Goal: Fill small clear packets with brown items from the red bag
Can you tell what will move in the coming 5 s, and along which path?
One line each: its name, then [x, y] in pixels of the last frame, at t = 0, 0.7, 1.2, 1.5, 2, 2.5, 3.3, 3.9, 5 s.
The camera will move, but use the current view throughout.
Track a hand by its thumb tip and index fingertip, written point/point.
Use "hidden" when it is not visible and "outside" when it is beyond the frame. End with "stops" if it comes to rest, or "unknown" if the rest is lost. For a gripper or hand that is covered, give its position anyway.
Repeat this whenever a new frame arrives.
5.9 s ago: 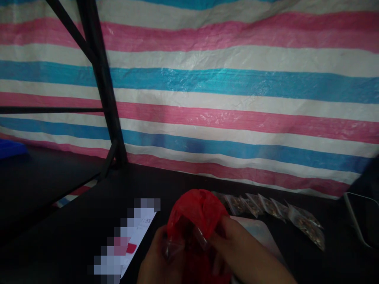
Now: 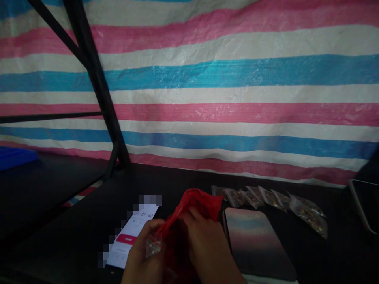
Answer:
red plastic bag: [185, 225] [183, 226] [187, 232] [190, 230] [192, 229] [192, 231] [191, 226] [189, 226] [185, 226]
small clear plastic cup: hidden [186, 226] [192, 225] [195, 225] hidden hidden [198, 231] hidden [196, 222]
left hand: [173, 236]/[163, 224] [169, 231]/[164, 217] [168, 230]/[164, 217] [170, 225]/[164, 219] [174, 239]/[169, 214] [174, 241]/[170, 217] unknown
right hand: [191, 225]/[178, 221] [193, 238]/[179, 225] [197, 239]/[185, 224] [204, 237]/[191, 221] [201, 236]/[185, 220] [202, 238]/[188, 223] [205, 245]/[195, 231] [206, 256]/[188, 235] [202, 237]/[192, 221]

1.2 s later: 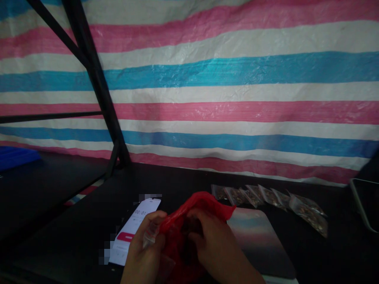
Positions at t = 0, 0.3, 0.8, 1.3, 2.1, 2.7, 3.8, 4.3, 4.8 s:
red plastic bag: [187, 230] [190, 228] [192, 227] [192, 229] [191, 225] [189, 225] [185, 224] [181, 219] [181, 219]
small clear zip packet: [152, 238] [152, 238] [160, 242] [159, 246] [155, 246] [152, 245] [155, 238] [134, 252] hidden
small clear plastic cup: [192, 224] [195, 223] hidden hidden [198, 229] hidden [196, 221] [202, 215] [207, 214]
left hand: [168, 228]/[164, 216] [170, 224]/[164, 217] [174, 237]/[169, 213] [174, 239]/[170, 215] unknown
right hand: [197, 237]/[185, 222] [204, 235]/[191, 219] [201, 234]/[185, 218] [202, 236]/[188, 222] [205, 243]/[195, 229] [206, 254]/[188, 234] [202, 235]/[192, 219] [208, 228]/[199, 214] [212, 229]/[203, 211]

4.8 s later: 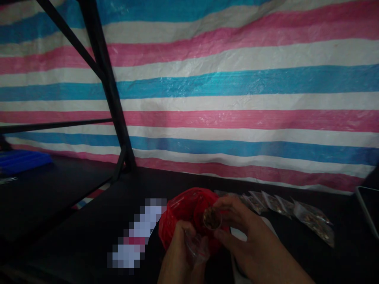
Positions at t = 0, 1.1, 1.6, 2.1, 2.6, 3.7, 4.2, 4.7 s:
red plastic bag: [188, 219] [188, 219] [188, 219] [188, 219] [191, 219] [190, 222] [192, 224] [189, 228]
small clear zip packet: hidden [198, 253] [198, 247] [175, 237] [171, 236] [156, 242] [155, 241] [147, 240]
small clear plastic cup: [211, 219] [203, 241] [202, 234] [203, 205] [199, 226] [197, 239] [200, 236] [202, 232]
right hand: [217, 233]/[208, 215] [217, 251]/[190, 236] [208, 240]/[190, 223] [207, 216]/[200, 203] [202, 228]/[198, 228] [211, 252]/[190, 234] [209, 256]/[189, 242] [211, 246]/[197, 234]

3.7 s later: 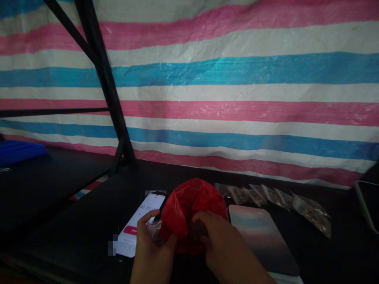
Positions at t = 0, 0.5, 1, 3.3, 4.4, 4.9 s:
red plastic bag: [191, 213] [192, 215] [190, 219] [193, 220] [194, 219] [200, 217]
small clear zip packet: [156, 232] [155, 231] [147, 230] [169, 242] [174, 214] [184, 223]
small clear plastic cup: [197, 230] [200, 226] [203, 223] [203, 206] [201, 209] [201, 212]
left hand: [178, 228]/[158, 209] [170, 232]/[163, 214] [167, 229]/[156, 209] [173, 223]/[169, 222] [178, 210]/[185, 202] [178, 223]/[189, 213]
right hand: [211, 242]/[190, 225] [209, 245]/[189, 232] [211, 237]/[198, 225] [206, 209]/[198, 199] [207, 214]/[199, 205] [211, 214]/[197, 209]

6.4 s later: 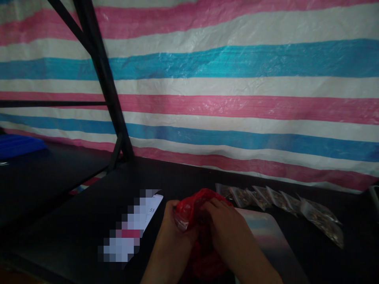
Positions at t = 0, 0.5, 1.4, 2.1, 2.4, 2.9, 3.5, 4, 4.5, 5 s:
red plastic bag: [200, 225] [202, 230] [197, 232] [194, 237] [193, 235] [193, 235] [193, 235] [193, 235] [193, 235] [181, 225]
small clear zip packet: [181, 220] [177, 218] [169, 216] [149, 210] [148, 217] [193, 231] [196, 237] [174, 238] [167, 237] [161, 236]
small clear plastic cup: hidden [205, 213] [203, 219] [209, 208] [205, 208] [203, 219] [200, 225] [215, 217] [206, 219] [198, 217]
left hand: [197, 225]/[185, 205] [193, 227]/[184, 201] [188, 218]/[178, 196] [167, 198]/[152, 189] [169, 201]/[155, 201] [200, 221]/[201, 202] [213, 224]/[211, 204] [192, 215]/[191, 214] unknown
right hand: [215, 220]/[199, 213] [212, 221]/[200, 209] [210, 225]/[196, 216] [210, 214]/[203, 205] [210, 215]/[199, 203] [210, 232]/[186, 209] [217, 229]/[182, 228] [219, 217]/[208, 203] [204, 218]/[203, 224] [201, 223]/[196, 218]

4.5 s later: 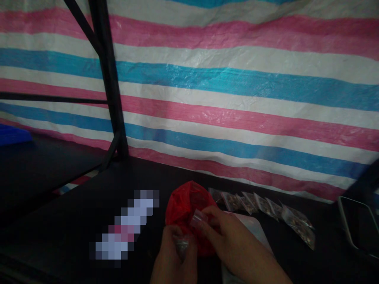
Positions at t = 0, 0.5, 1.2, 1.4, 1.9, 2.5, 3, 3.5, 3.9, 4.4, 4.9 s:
red plastic bag: [189, 217] [181, 222] [184, 223] [185, 225] [185, 225] [191, 227] [195, 217] stops
small clear zip packet: [162, 236] [156, 236] [155, 233] [159, 235] [153, 231] [164, 233] [157, 225] [175, 236] [177, 238] [156, 230] [217, 242]
small clear plastic cup: [199, 220] [192, 219] [194, 227] [192, 228] [191, 226] [197, 230] [201, 219] [183, 224] [181, 230] [270, 202] [284, 235]
right hand: [197, 219]/[195, 225] [194, 224]/[189, 220] [204, 236]/[188, 226] [204, 236]/[185, 226] [199, 236]/[189, 228] [208, 241]/[192, 223] [205, 228]/[195, 220] [191, 232]/[176, 222] [194, 236]/[166, 234] [269, 202]/[269, 201] [294, 247]/[290, 236]

